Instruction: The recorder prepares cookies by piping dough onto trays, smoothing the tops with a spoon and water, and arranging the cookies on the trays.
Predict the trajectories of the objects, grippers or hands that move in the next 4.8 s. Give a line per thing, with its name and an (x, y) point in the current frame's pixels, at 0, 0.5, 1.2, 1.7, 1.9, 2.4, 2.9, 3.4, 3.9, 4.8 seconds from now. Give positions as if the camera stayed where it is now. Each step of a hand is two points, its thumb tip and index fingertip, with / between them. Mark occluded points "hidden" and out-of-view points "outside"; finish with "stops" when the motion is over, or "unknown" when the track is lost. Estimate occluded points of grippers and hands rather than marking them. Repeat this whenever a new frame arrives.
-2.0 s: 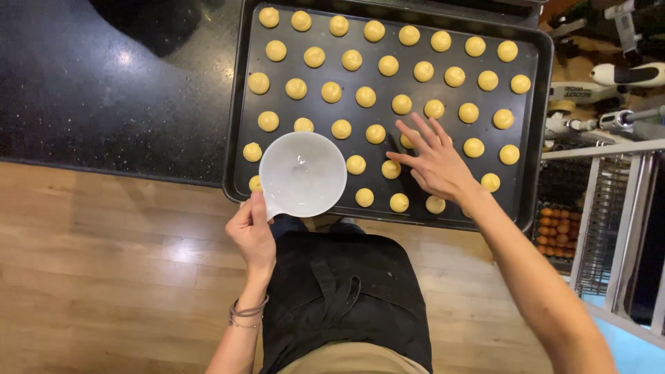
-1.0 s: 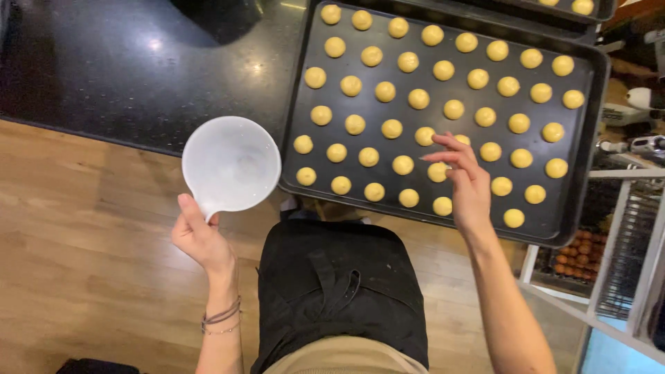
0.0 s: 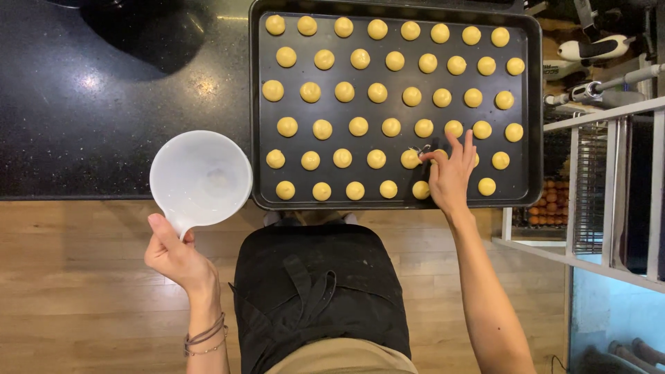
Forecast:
white plastic measuring cup: (201, 179) (183, 188) (148, 188) (144, 179) (145, 178) (173, 169) (193, 173) (179, 170) (214, 161) (318, 167)
left hand: (151, 217)/(190, 226) (139, 233)/(178, 232) (92, 228)/(134, 238) (86, 216)/(127, 228) (89, 212)/(129, 224) (117, 196)/(148, 221) (151, 192)/(160, 212) (126, 193)/(147, 211) (157, 179)/(184, 199) (274, 190)/(292, 213)
right hand: (437, 164)/(424, 158) (448, 164)/(433, 162) (286, 181)/(272, 158) (277, 170)/(262, 161) (286, 165)/(272, 148) (269, 185)/(263, 164) (159, 222)/(200, 195) (260, 172)/(270, 151) (420, 179)/(432, 169) (405, 180)/(414, 154)

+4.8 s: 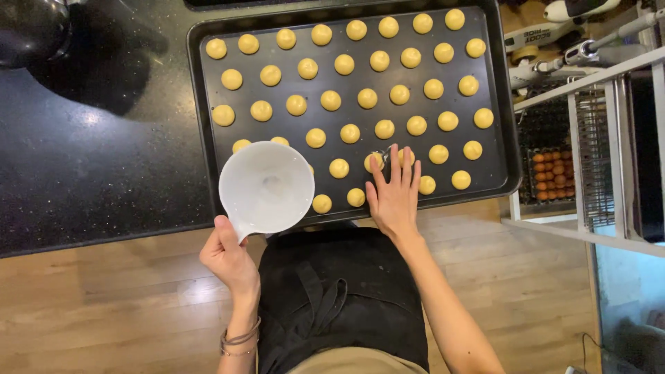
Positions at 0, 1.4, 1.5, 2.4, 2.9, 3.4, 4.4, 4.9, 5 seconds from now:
white plastic measuring cup: (266, 188) (306, 220) (309, 221) (336, 206) (355, 196) (418, 184) (340, 187) (357, 188) (362, 188)
left hand: (220, 220)/(246, 239) (268, 256)/(290, 261) (271, 256)/(293, 264) (296, 238)/(316, 247) (315, 224)/(333, 234) (379, 198)/(378, 216) (302, 217)/(323, 228) (317, 214)/(335, 229) (322, 215)/(337, 232)
right hand: (368, 185)/(373, 157) (383, 183)/(387, 153) (412, 176)/(423, 152) (443, 168)/(449, 146) (460, 171)/(473, 143) (465, 225)/(443, 191) (468, 171)/(489, 152) (463, 199)/(471, 177) (467, 196)/(481, 173)

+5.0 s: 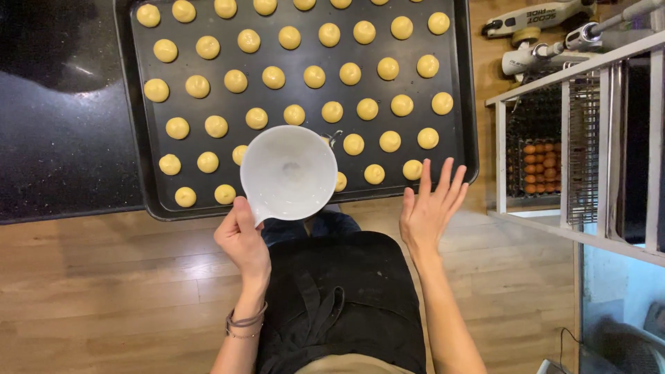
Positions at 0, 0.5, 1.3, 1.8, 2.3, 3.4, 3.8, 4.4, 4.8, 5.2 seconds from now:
white plastic measuring cup: (289, 173) (305, 203) (184, 206) (171, 205) (170, 214) (59, 221) (51, 232) (84, 230) (266, 208) (543, 152)
left hand: (238, 201)/(260, 219) (265, 218)/(263, 239) (135, 233)/(163, 247) (117, 229)/(147, 247) (129, 226)/(142, 240) (9, 246)/(48, 259) (2, 257)/(43, 271) (36, 257)/(73, 264) (211, 216)/(229, 228) (474, 158)/(476, 181)
right hand: (408, 187)/(426, 162) (297, 245)/(309, 209) (362, 190)/(378, 171) (313, 201)/(333, 182) (142, 262)/(166, 221) (214, 215)/(236, 192) (187, 218)/(206, 195) (156, 233)/(168, 198) (229, 281)/(276, 245) (546, 214)/(575, 183)

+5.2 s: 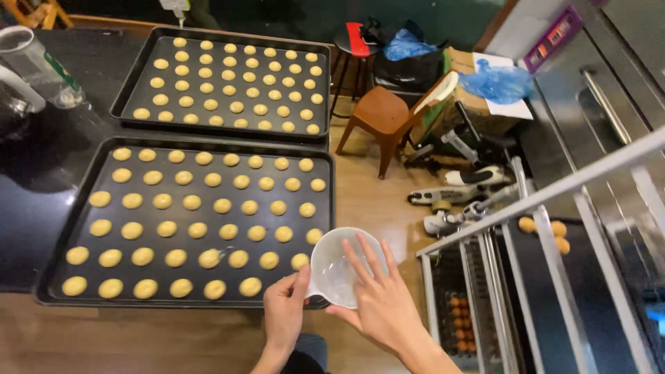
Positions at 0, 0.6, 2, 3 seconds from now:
white plastic measuring cup: (346, 267) (413, 120) (92, 23) (70, 62)
left hand: (303, 268)/(310, 289) (382, 140)/(387, 160) (280, 66)/(273, 72) (344, 66)/(345, 72)
right hand: (329, 311)/(361, 291) (413, 151)/(417, 140) (110, 18)/(97, 26) (93, 66)/(83, 68)

